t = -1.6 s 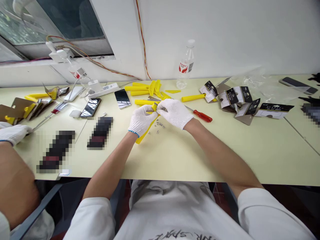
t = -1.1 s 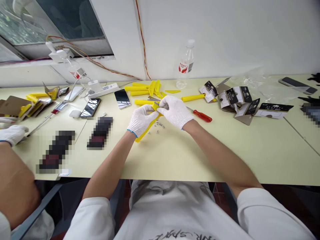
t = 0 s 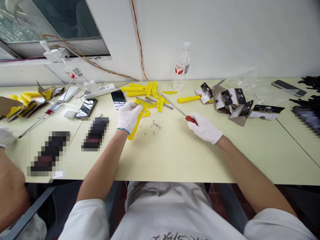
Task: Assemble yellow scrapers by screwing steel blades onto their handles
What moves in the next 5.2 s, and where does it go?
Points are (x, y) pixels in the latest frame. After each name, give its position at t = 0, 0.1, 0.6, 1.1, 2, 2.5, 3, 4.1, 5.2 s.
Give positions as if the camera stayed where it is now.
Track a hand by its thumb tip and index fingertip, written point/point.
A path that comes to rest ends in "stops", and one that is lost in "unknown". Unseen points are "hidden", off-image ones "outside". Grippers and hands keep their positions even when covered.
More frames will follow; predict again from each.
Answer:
yellow scraper with steel blade: (137, 121) (138, 122) (139, 121) (142, 112) stops
red-handled screwdriver: (184, 115) (179, 119) (173, 122) (175, 124) stops
right hand: (188, 122)/(188, 122) (182, 125)/(182, 126) (177, 126)/(179, 130) (176, 130)/(184, 132) (175, 130)/(182, 136) (174, 131)/(181, 134) (174, 131)/(182, 132) stops

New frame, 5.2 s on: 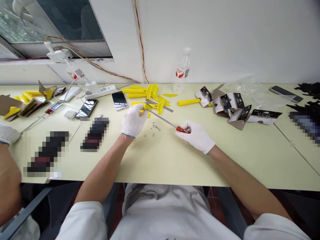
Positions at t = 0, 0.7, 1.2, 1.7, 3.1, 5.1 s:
yellow scraper with steel blade: (142, 113) (141, 112) (141, 112) (142, 112) (143, 112) (149, 112)
red-handled screwdriver: (174, 127) (175, 124) (174, 126) (174, 126) (176, 129) (195, 122)
black and white cardboard sleeve: (263, 117) (263, 117) (263, 117) (263, 117) (263, 117) (263, 104)
left hand: (143, 113)/(145, 109) (142, 112)/(144, 108) (143, 112)/(144, 109) (143, 112)/(144, 108) (144, 113)/(146, 110) (139, 97)/(136, 100)
right hand: (175, 133)/(181, 133) (177, 128)/(181, 134) (176, 129)/(180, 133) (177, 129)/(179, 133) (176, 129)/(178, 139) (236, 114)/(225, 115)

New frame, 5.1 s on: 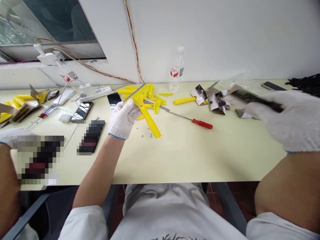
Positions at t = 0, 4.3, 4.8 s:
yellow scraper with steel blade: (145, 112) (225, 111) (225, 111)
black and white cardboard sleeve: (254, 100) (244, 111) (244, 111)
yellow scraper handle: (153, 106) (129, 101) (129, 102)
left hand: (134, 98)/(132, 101) (130, 107)/(129, 107) (129, 107)/(128, 106)

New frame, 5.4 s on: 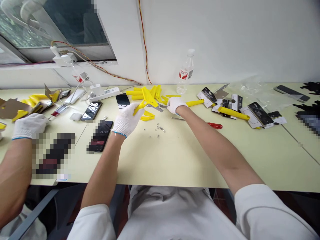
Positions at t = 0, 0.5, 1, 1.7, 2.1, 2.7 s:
yellow scraper handle: (142, 105) (157, 117) stops
steel blade strip: (164, 107) (169, 111) (167, 114) stops
left hand: (141, 110)/(141, 108) (155, 120)/(156, 115) stops
right hand: (165, 109)/(166, 106) (168, 111)/(170, 110) (166, 115)/(170, 115) (165, 116)/(169, 116) (166, 117)/(169, 118) (166, 116)/(168, 119)

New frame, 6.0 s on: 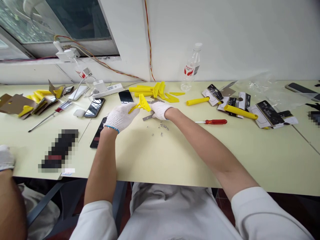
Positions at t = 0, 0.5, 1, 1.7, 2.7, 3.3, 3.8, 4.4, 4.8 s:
yellow scraper handle: (138, 105) (146, 109) (152, 112) (152, 113) (152, 113) (151, 114) (151, 114) (154, 114) (155, 115)
steel blade strip: (149, 117) (163, 102) (162, 109) (162, 110) (162, 110) (161, 111) (162, 112) (164, 112) hidden
left hand: (138, 110)/(137, 106) (145, 113)/(145, 111) (152, 115)/(152, 113) (152, 116)/(152, 113) (151, 117)/(152, 113) (151, 117)/(151, 111) (150, 118)/(151, 111) (153, 118)/(154, 116) (155, 118)/(156, 115)
right hand: (150, 122)/(151, 114) (162, 106)/(163, 108) (163, 111)/(166, 112) (163, 113)/(165, 113) (159, 106)/(166, 111) unknown

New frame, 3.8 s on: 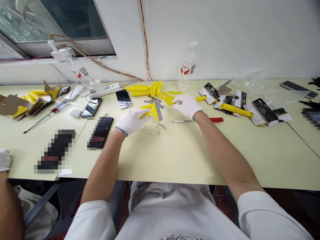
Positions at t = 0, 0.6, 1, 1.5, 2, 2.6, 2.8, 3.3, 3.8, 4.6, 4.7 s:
steel blade strip: (159, 111) (161, 112) hidden hidden hidden (167, 112) (167, 113) (165, 111) (161, 115) (154, 111) (154, 111)
yellow plastic clamp plate: hidden (164, 106) (161, 109) (161, 110) (162, 109) (163, 110) (164, 111) (162, 111) (158, 115) (151, 111) (151, 111)
left hand: (148, 117)/(149, 111) (150, 117)/(151, 115) (153, 117)/(153, 114) (154, 117)/(153, 117) (154, 116)/(155, 113) (154, 116)/(157, 109) (154, 117)/(156, 109) (151, 116)/(155, 109) (155, 116)/(153, 117) (150, 112)/(145, 119) (149, 111)/(145, 119)

